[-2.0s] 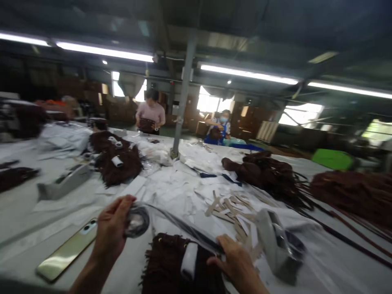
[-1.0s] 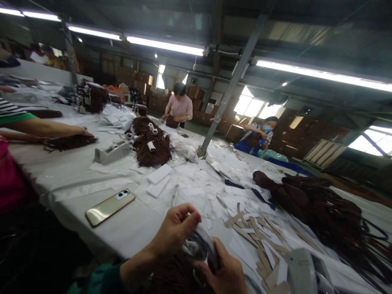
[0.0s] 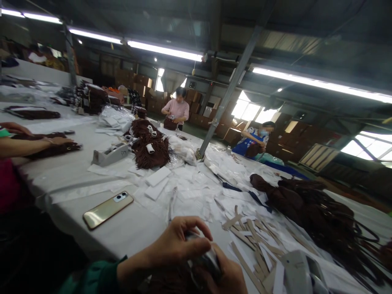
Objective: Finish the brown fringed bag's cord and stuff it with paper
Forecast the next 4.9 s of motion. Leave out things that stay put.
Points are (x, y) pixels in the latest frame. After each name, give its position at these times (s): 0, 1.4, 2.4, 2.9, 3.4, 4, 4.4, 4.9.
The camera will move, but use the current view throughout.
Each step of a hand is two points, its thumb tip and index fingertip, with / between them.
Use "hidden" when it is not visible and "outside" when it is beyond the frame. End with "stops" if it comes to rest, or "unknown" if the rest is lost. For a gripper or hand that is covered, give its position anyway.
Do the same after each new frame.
long plastic-wrapped coiled cord: (205, 255) (158, 217) (163, 199) (176, 214) (192, 213) (202, 237) (201, 250) (197, 259)
left hand: (210, 241)/(208, 240) (169, 192)/(165, 198) (181, 182)/(175, 187) (189, 198)/(183, 198) (181, 182)/(184, 189) (196, 206)/(195, 214) (212, 231)/(205, 231) (198, 252)/(188, 257)
right hand: (196, 260)/(198, 252) (222, 259)/(221, 251) (231, 250)/(224, 265) (206, 215)/(206, 203) (196, 212)/(193, 215) (205, 237)/(201, 235) (196, 249)/(197, 248) (200, 263)/(200, 263)

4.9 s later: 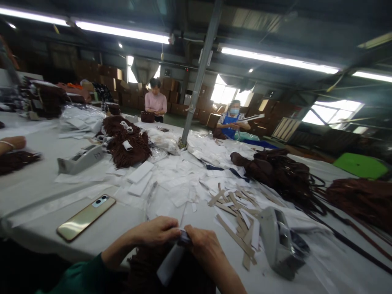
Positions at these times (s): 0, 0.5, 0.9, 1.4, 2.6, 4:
long plastic-wrapped coiled cord: (183, 237) (188, 232) (178, 229) (178, 232) (177, 230) (188, 236)
brown and white cardboard strip: hidden hidden hidden (244, 237) hidden (181, 222)
left hand: (181, 231)/(173, 238) (184, 217)/(179, 227) (177, 211)/(175, 224) (175, 217)/(171, 229) (173, 216)/(170, 228) (186, 227)/(188, 234)
right hand: (187, 240)/(187, 239) (194, 236)/(199, 218) (239, 237)/(239, 233) (236, 242)/(234, 244) unknown

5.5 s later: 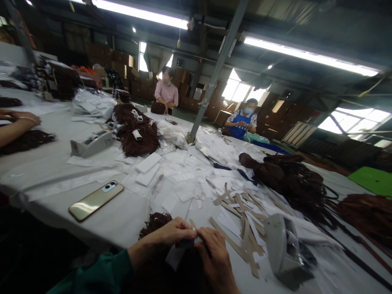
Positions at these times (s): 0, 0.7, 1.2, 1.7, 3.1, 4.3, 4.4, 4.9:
brown and white cardboard strip: (192, 226) (199, 227) (201, 234) (202, 242) (187, 235) (186, 234) (189, 233) (195, 245)
left hand: (198, 233)/(187, 241) (203, 231)/(197, 244) unknown
right hand: (200, 241)/(196, 231) (201, 244)/(196, 239) unknown

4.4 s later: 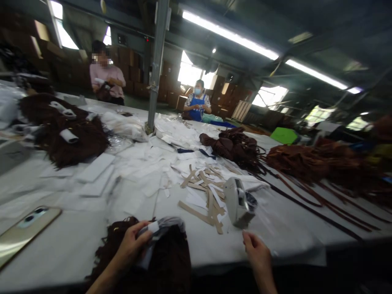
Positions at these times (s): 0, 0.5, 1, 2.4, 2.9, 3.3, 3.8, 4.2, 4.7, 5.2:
long plastic-wrapped coiled cord: (159, 228) (160, 234) (157, 234) (197, 224) stops
short plastic-wrapped cord: hidden hidden hidden hidden (115, 197) (125, 195) (156, 210) (144, 215) (143, 213) (145, 208)
brown and white cardboard strip: (153, 227) (159, 237) (161, 238) hidden hidden hidden hidden hidden hidden hidden
left hand: (152, 231)/(153, 232) (159, 242)/(161, 238) (157, 245)/(163, 230) (140, 209)/(144, 205) (114, 201)/(119, 206) (120, 207)/(128, 203) (134, 222)/(141, 198) (110, 231)/(110, 239) (115, 221)/(107, 237) (112, 223)/(120, 217)
right hand: (241, 233)/(239, 237) (160, 242)/(159, 250) (160, 235)/(162, 251) (203, 221)/(208, 211) unknown

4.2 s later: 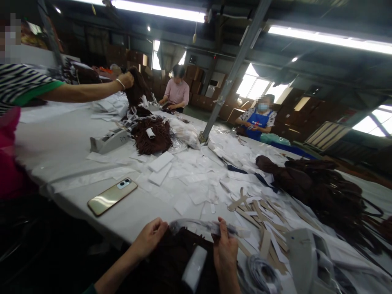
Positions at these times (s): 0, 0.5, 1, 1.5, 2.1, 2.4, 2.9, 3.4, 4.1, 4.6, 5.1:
short plastic-wrapped cord: (196, 225) (195, 221) (197, 217) (200, 211) (213, 213) (214, 218) (213, 207) (202, 206) (197, 202) (200, 204) (195, 205)
left hand: (169, 224)/(166, 231) (174, 217)/(164, 228) (171, 218)/(175, 215) (166, 209)/(164, 206) (203, 215)/(206, 209) (211, 219)/(206, 224) (211, 208)/(201, 213) (200, 214)/(193, 214) (198, 207)/(192, 211) (202, 211)/(192, 214) (197, 198)/(190, 205)
right hand: (222, 219)/(217, 218) (219, 222)/(215, 219) (218, 217)/(218, 211) (209, 207)/(205, 203) (219, 214)/(225, 205) (223, 214)/(216, 210) (213, 210)/(211, 197) (208, 201)/(205, 201) (206, 212)/(210, 201) (200, 215)/(198, 209) (198, 211)/(196, 211)

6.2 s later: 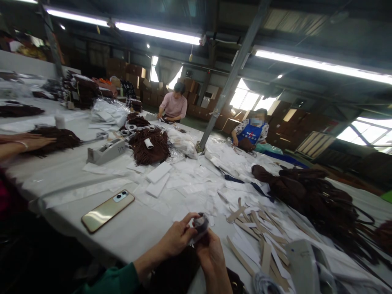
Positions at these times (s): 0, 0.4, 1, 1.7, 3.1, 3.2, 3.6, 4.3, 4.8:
short plastic-wrapped cord: (199, 225) (195, 220) (200, 224) (193, 223) (189, 224) (188, 224) (190, 223) (195, 231) (200, 234)
left hand: (195, 229)/(201, 219) (194, 221)/(192, 227) (198, 226)/(196, 235) (195, 225)/(195, 225) (188, 223)/(189, 230) (188, 222)/(188, 230) (190, 224)/(186, 229) (196, 233)/(189, 237) (201, 239)/(194, 239)

